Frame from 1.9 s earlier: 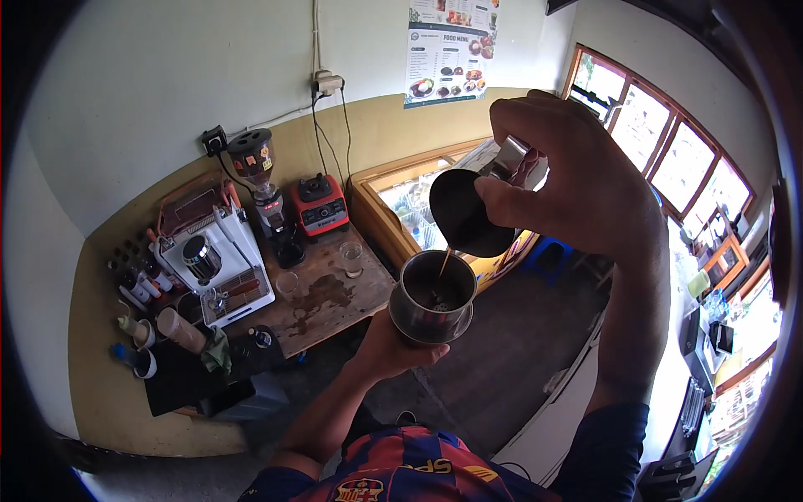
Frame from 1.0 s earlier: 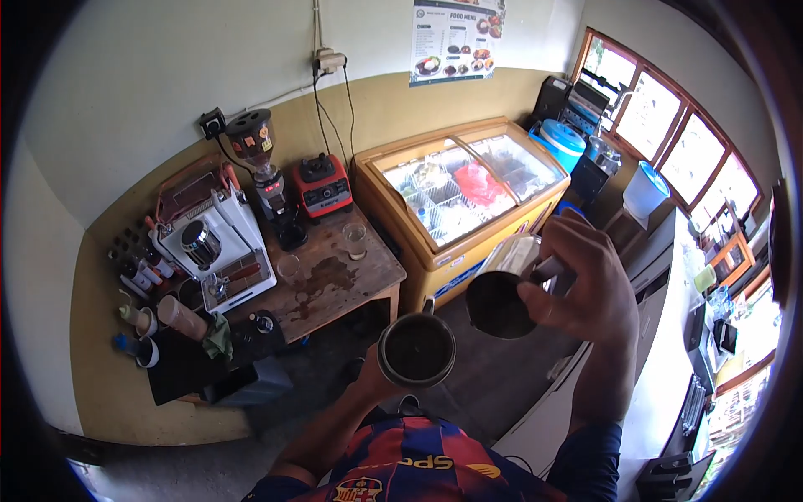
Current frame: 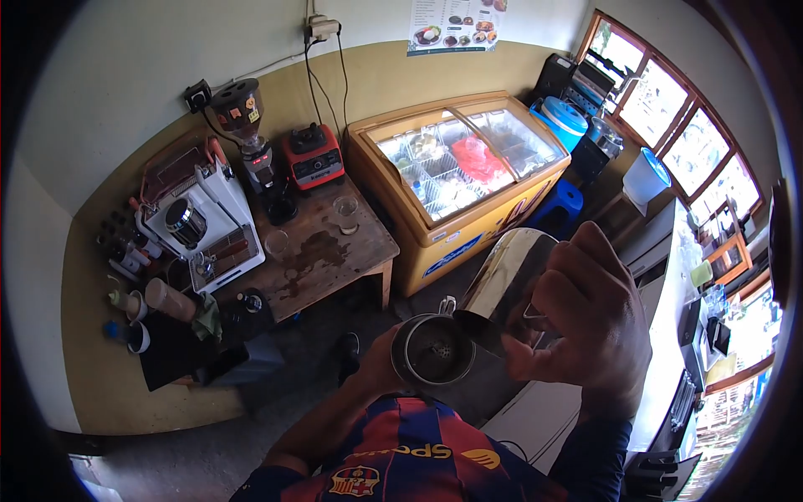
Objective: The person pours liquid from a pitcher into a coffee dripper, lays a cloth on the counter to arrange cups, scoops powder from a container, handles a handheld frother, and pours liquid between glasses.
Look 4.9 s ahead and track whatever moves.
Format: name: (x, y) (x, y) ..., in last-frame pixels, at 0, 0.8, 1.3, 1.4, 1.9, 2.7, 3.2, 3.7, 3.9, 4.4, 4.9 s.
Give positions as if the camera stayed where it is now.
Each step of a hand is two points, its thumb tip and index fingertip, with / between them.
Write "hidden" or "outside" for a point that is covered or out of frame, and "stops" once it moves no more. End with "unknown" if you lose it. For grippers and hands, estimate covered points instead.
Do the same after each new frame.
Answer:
steel pitcher: (504, 291) (519, 272) (498, 272) (495, 281) (468, 298) (372, 262) (354, 254) stops
metal coffee dripper: (434, 350) (435, 346) (436, 346) (435, 346) (415, 340) (322, 246) (317, 232) (301, 199) (303, 199) (278, 183) (270, 200)
glass mug with handle: (445, 310) (445, 306) (432, 303) (429, 303) (417, 301) (308, 218) stops
left hand: (436, 377)/(426, 326) (438, 378)/(426, 323) (440, 376)/(428, 323) (439, 377)/(428, 324) (428, 366)/(414, 324) (329, 251)/(314, 237) (327, 241)/(313, 236) (324, 230)/(289, 217) (313, 198)/(279, 178) (288, 182)/(257, 165) (278, 198)/(250, 184)
right hand: (513, 334)/(553, 310) (550, 322)/(581, 307) (498, 328)/(569, 311) (492, 340)/(566, 318) (491, 289)/(516, 281) (382, 268)/(377, 269) (363, 258)/(361, 265) (361, 247)/(371, 256) stops

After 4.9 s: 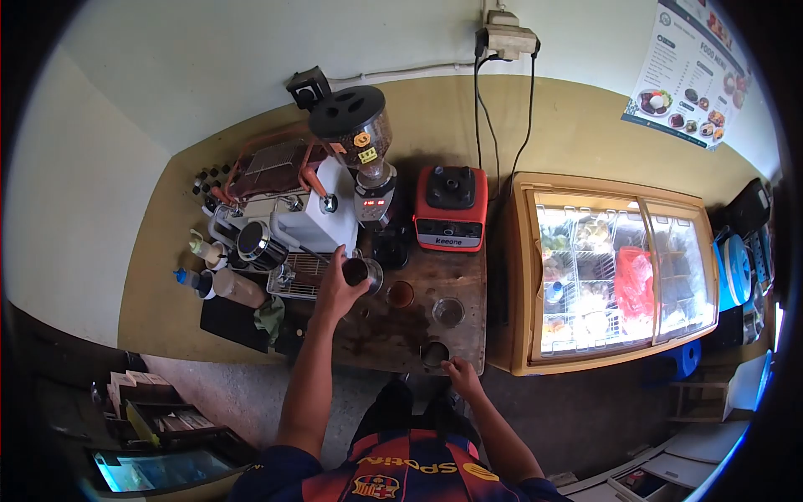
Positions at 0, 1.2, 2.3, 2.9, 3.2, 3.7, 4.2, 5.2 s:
steel pitcher: (434, 355) (377, 397) (424, 362) (419, 344) stops
metal coffee dripper: (360, 274) (235, 316) stops
clear glass with dark residue: (354, 309) (354, 309) (360, 321) (362, 336) (364, 337) stops
clear drinking glass: (448, 311) (448, 311) (448, 311) (450, 314) (451, 317) (445, 334) (444, 334) (440, 328)
left hand: (368, 281)/(341, 246) (238, 320)/(220, 306) (376, 332)/(360, 307) (376, 348)/(357, 323) (378, 350)/(359, 323) (380, 346)/(367, 317) (383, 346)/(370, 316) (380, 345)/(364, 319)
right hand: (444, 363)/(449, 370) (381, 409)/(378, 412) (430, 373)/(439, 385) (444, 335)/(471, 308) (438, 329)/(460, 303) (443, 354)/(457, 320) (437, 354)/(458, 321) (433, 345)/(450, 313)

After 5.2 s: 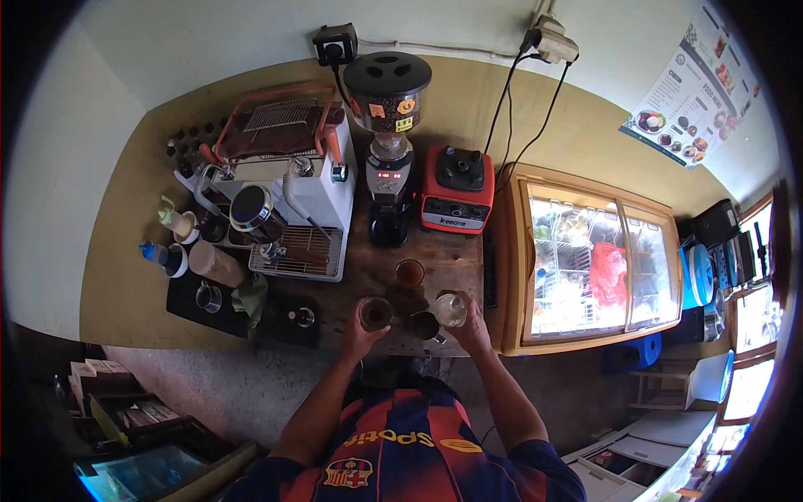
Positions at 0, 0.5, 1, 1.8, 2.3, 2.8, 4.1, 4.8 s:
clear drinking glass: (449, 309) (445, 311) (445, 309) (490, 339) (475, 317) (452, 290) hidden hidden
maroon cloth: (276, 129) (276, 129) (276, 129) (276, 129) (276, 129) (276, 129) (255, 134) (256, 124)
small wire rack: (280, 117) (280, 117) (280, 117) (280, 117) (280, 117) (280, 117) (269, 115) (273, 78)
left hand: (388, 327)/(370, 299) (390, 327)/(370, 299) (390, 327)/(370, 298) (380, 318)/(359, 292) (380, 318)/(350, 295) (377, 345)/(370, 342) (277, 156)/(278, 147) (224, 94)/(228, 85)
right hand: (443, 326)/(461, 294) (449, 326)/(458, 294) (448, 325)/(456, 293) (470, 346)/(500, 330) (458, 329)/(485, 307) (439, 305)/(461, 279) (270, 133)/(266, 105) (276, 71)/(280, 67)

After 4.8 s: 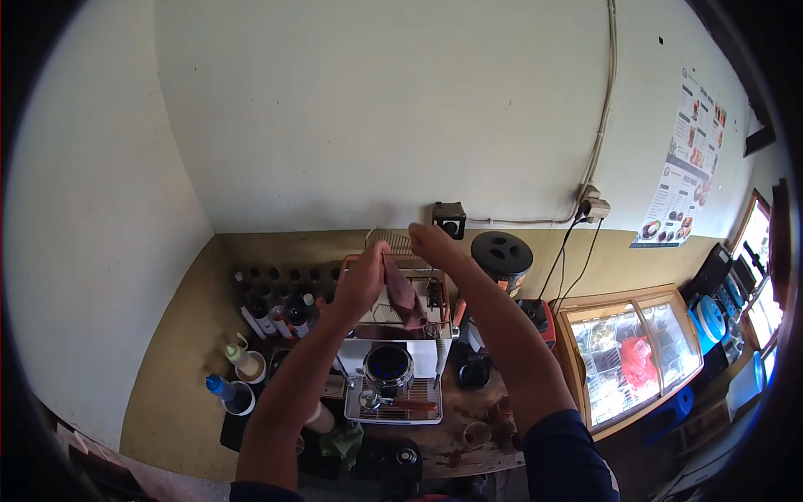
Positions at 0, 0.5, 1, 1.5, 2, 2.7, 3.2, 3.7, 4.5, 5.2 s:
glass mug with handle: (502, 409) (502, 409) (502, 409) (502, 409) (502, 409) (502, 409) (502, 409) (502, 409) (502, 387) (503, 388)
clear drinking glass: hidden hidden hidden (534, 409) (534, 409) (536, 404) (522, 375) (525, 381) stops
maroon cloth: (401, 291) (321, 318) (369, 322) (523, 460) (622, 428) (598, 416) (594, 396) (595, 411) (590, 418) (583, 415)
small wire rack: (391, 243) (382, 279) (386, 288) (390, 298) stops
left hand: (381, 260)/(383, 251) (343, 275)/(337, 280) (331, 306)/(346, 282) (504, 444)/(501, 436) (538, 459)/(534, 429) (545, 416)/(544, 393) (532, 392)/(531, 371) (520, 413)/(514, 382) (509, 400)/(503, 374) (486, 437)/(472, 412)
right hand: (414, 243)/(416, 239) (402, 273)/(395, 264) (397, 290)/(391, 279) (502, 471)/(499, 459) (613, 428)/(614, 415) (601, 421)/(599, 416) (586, 404)/(583, 396) (591, 419)/(587, 415) (584, 428)/(581, 422) (574, 424)/(574, 416)

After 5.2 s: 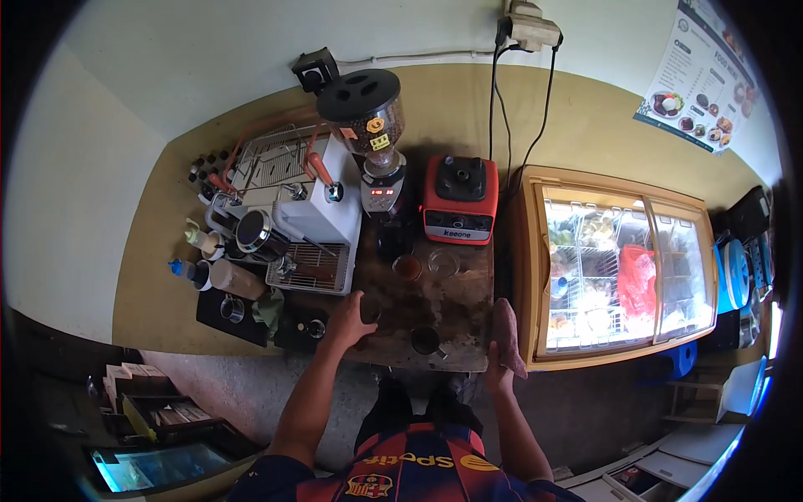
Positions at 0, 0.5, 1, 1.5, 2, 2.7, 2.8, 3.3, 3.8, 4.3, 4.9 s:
steel pitcher: (425, 340) (425, 340) (425, 340) (378, 354) (326, 365) (357, 343) (359, 340) (343, 336) (321, 339) (328, 331) (403, 320)
clear glass with dark residue: (366, 310) (361, 264) stops
maroon cloth: (507, 336) (512, 340) (501, 335) (439, 311) (418, 318) stops
left hand: (374, 325)/(360, 290) (367, 281)/(353, 248) (426, 352)/(416, 308) (381, 369)/(380, 336) (333, 384)/(324, 351) (358, 358)/(356, 325) (361, 354)/(359, 321) (347, 352)/(342, 318) (323, 356)/(322, 323) (330, 346)/(331, 314) (405, 339)/(405, 305)
right hand: (491, 345)/(502, 331) (492, 354)/(499, 343) (479, 350)/(492, 336) (404, 348)/(412, 324) (399, 333)/(394, 320) (450, 323)/(454, 307) (430, 322)/(433, 302) (427, 315)/(447, 296) (371, 334)/(378, 312) (410, 332)/(423, 312) (425, 350)/(430, 328)

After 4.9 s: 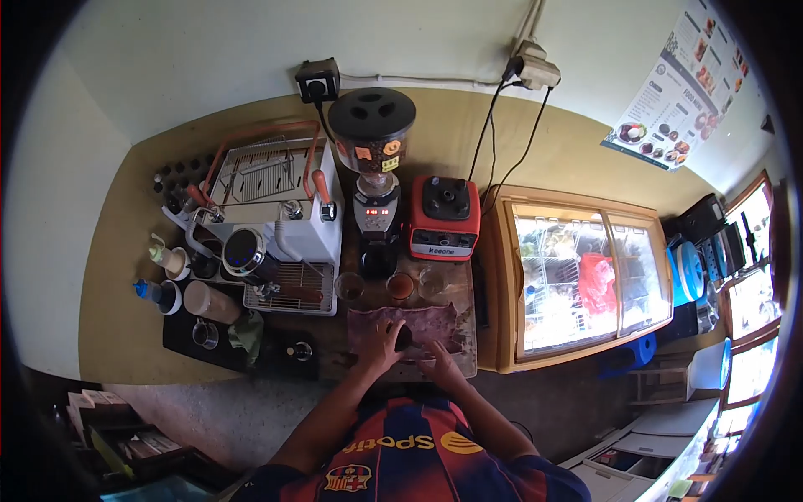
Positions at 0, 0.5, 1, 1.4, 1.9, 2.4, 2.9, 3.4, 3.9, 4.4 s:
metal coffee dripper: (205, 334) (205, 334) (205, 334) (205, 334) (205, 334) (205, 334) (205, 334) (205, 334) (205, 334) (210, 318)
clear drinking glass: (432, 282) (432, 282) (432, 281) (448, 292) (437, 324) (423, 331) (438, 320) (442, 283) (432, 284) (432, 284)
left hand: (402, 354)/(402, 321) (409, 357)/(375, 331) (423, 364)/(380, 341) (425, 349)/(391, 330) (411, 363)/(383, 335) (389, 373)/(372, 345) (379, 370)/(366, 346) (350, 389)/(344, 379) (220, 339)/(184, 329) (177, 336)/(178, 296)
right hand: (422, 362)/(424, 342) (424, 355)/(427, 345) (424, 298)/(439, 266) (441, 307)/(453, 279) (441, 339)/(445, 307) (434, 343)/(430, 311) (429, 335)/(447, 304) (430, 290)/(445, 268) (453, 325)/(457, 320) (228, 372)/(234, 333)

